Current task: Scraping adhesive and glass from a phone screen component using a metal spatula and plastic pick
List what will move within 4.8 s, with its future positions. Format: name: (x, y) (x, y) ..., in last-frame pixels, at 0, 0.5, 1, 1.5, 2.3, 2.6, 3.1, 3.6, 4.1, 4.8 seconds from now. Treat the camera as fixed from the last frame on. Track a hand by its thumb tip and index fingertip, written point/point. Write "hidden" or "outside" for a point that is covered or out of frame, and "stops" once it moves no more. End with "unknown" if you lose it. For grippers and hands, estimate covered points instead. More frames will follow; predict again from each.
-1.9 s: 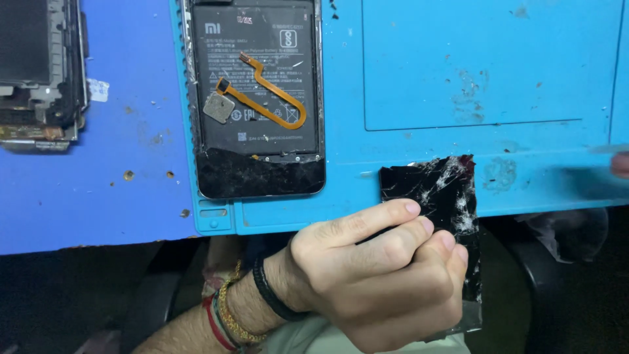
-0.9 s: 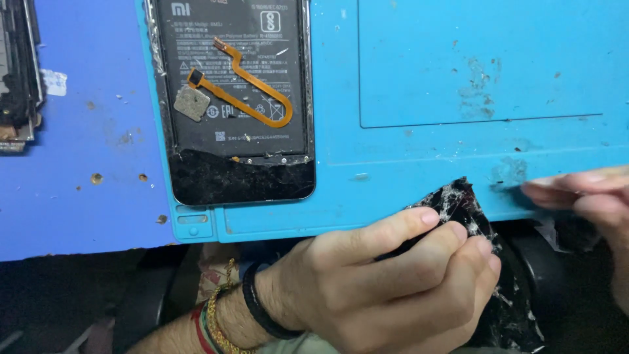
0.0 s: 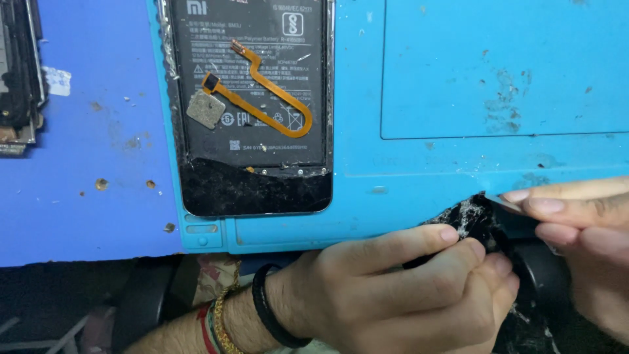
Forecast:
cracked black glass panel: (491, 242) (492, 248) (491, 251) (493, 253) (501, 258) (506, 264) (502, 262) (499, 259) (498, 259) (499, 251)
metal spatula: (516, 206) (537, 198) (523, 206) (537, 180) (520, 160) (548, 169) (509, 194) (553, 166) (523, 184) (554, 182)
left hand: (496, 288)/(505, 286) (486, 305)/(502, 284) (493, 304)/(499, 285) (488, 315)/(497, 290) (512, 307)/(502, 298) (515, 313)/(504, 303) (509, 318)/(501, 298) (515, 303)/(497, 300) (509, 310)/(505, 301) (495, 308)/(490, 287)
right hand: (578, 229)/(530, 213) (593, 227)/(595, 228) (577, 253)/(596, 235) (583, 217)/(598, 217) (531, 233)/(550, 207) (596, 175)/(592, 190) (541, 205)/(583, 219) (610, 174)/(571, 170) (570, 179)/(542, 198) (616, 189)/(571, 174)

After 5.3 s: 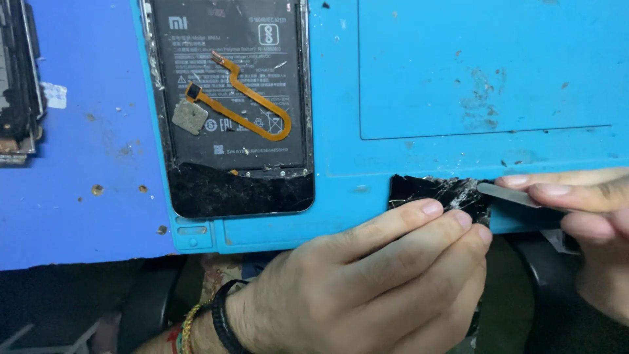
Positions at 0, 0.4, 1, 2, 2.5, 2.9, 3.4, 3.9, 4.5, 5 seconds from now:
cracked black glass panel: (478, 215) (476, 216) (476, 219) (478, 223) (476, 227) (477, 225) (481, 232) (475, 229) stops
metal spatula: (531, 201) (519, 199) (523, 189) (517, 196) (520, 197) (518, 194) (518, 192) (511, 181) (510, 188) (506, 203)
left hand: (480, 277)/(477, 272) (479, 273)/(478, 268) (462, 271)/(474, 264) (474, 275)/(481, 264) (475, 276)/(479, 264) (478, 280)/(480, 266) (471, 309)/(485, 272) (466, 302)/(484, 269) (473, 284)/(482, 264) (468, 286)/(483, 265)
right hand: (584, 204)/(532, 194) (591, 207)/(530, 203) (590, 219)/(556, 207) (593, 230)/(566, 214) (592, 237)/(594, 223) (573, 223)/(587, 226) (595, 217)/(527, 197) (549, 223)/(559, 211) (567, 236)/(578, 223) (573, 287)/(576, 253)

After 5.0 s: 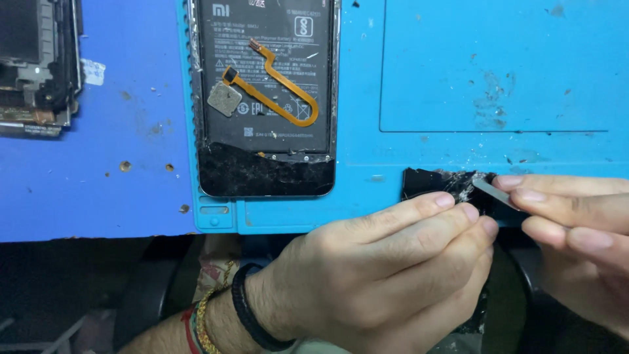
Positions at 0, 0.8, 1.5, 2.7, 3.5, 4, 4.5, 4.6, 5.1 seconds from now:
cracked black glass panel: (486, 209) (488, 211) (489, 212) (490, 212) (517, 240) (493, 215) (510, 224) (501, 217) (506, 227)
left hand: (478, 262)/(489, 247) (479, 269)/(491, 246) (477, 269)/(493, 246) (485, 261)/(493, 246) (537, 291)/(524, 281) (486, 303)/(498, 271) (492, 288)/(488, 275) (499, 290)/(490, 272) (497, 287)/(505, 267)
right hand: (567, 279)/(571, 245) (579, 260)/(580, 237) (561, 259)/(539, 211) (566, 263)/(559, 226) (568, 234)/(585, 214) (536, 267)/(518, 214) (564, 272)/(566, 247) (544, 263)/(552, 240) (564, 254)/(550, 220)

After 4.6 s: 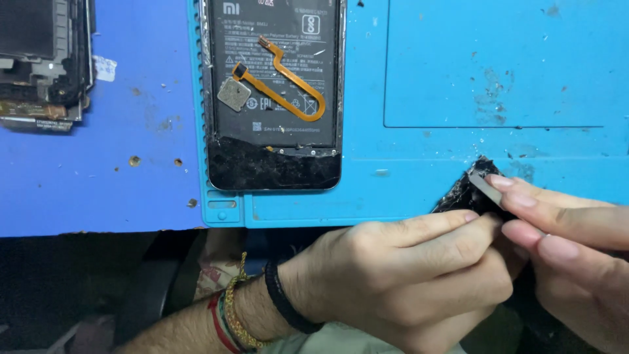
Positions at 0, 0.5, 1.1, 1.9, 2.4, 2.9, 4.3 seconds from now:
cracked black glass panel: (498, 212) (503, 221) (508, 223) (528, 235) (507, 252) (510, 245) (520, 255)
metal spatula: (498, 199) (505, 194) (506, 187) (517, 172) (498, 176) (474, 181) (562, 97)
left hand: (497, 281)/(488, 266) (495, 278)/(502, 261) (499, 280)/(516, 255) (499, 301)/(520, 262) (448, 316)/(483, 268) (470, 315)/(491, 274) (480, 297)/(507, 274)
right hand: (540, 260)/(548, 236) (559, 251)/(545, 217) (565, 237)/(545, 210) (566, 186)/(549, 179) unknown

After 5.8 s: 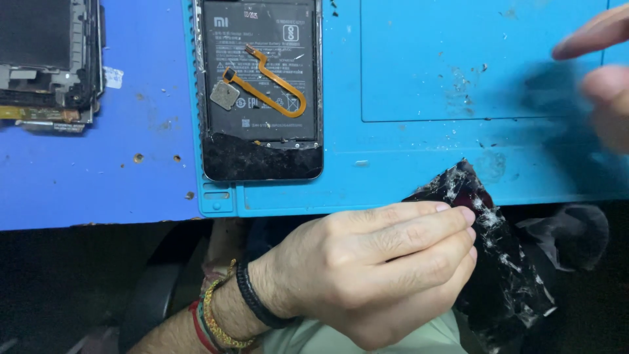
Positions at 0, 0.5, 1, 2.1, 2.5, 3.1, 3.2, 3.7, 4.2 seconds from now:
cracked black glass panel: (486, 246) (467, 228) (457, 217) (448, 214) (448, 217) (447, 218) (448, 220) (448, 220) (443, 224)
metal spatula: hidden hidden (521, 148) (509, 161) (511, 170) (508, 162) (506, 161) (517, 164) (555, 123)
left hand: (452, 283)/(470, 259) (440, 259)/(443, 257) (439, 253)/(428, 261) (431, 244)/(407, 280) (432, 253)/(402, 284) (425, 252)/(399, 281) (425, 249)/(400, 280) (427, 254)/(398, 285) (469, 271)/(455, 260)

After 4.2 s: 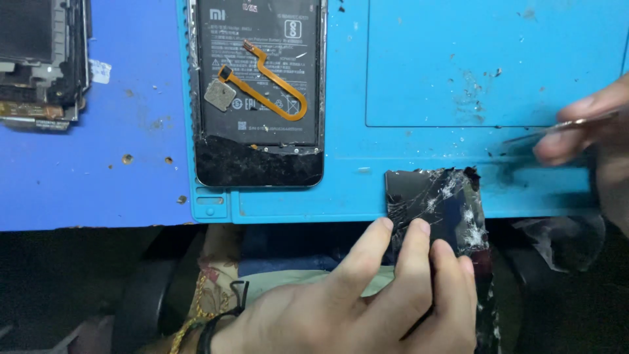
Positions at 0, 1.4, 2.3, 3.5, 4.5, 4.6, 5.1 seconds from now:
cracked black glass panel: (452, 230) (491, 200) (500, 217) (490, 229) (488, 232) (489, 232) (492, 234)
metal spatula: (568, 125) (496, 196) (508, 205) (513, 194) (506, 189) (493, 188) (499, 186)
left hand: (478, 279)/(464, 269) (462, 240)/(486, 228) (470, 238)/(486, 230) (462, 246)/(479, 237) (458, 246)/(478, 234) (454, 253)/(477, 234) (464, 252)/(483, 235)
right hand: (628, 134)/(557, 103) (548, 246)/(509, 203) (568, 229)/(526, 210) (567, 221)/(557, 211) (574, 212)/(539, 200) (547, 227)/(507, 194) (559, 239)/(544, 213)

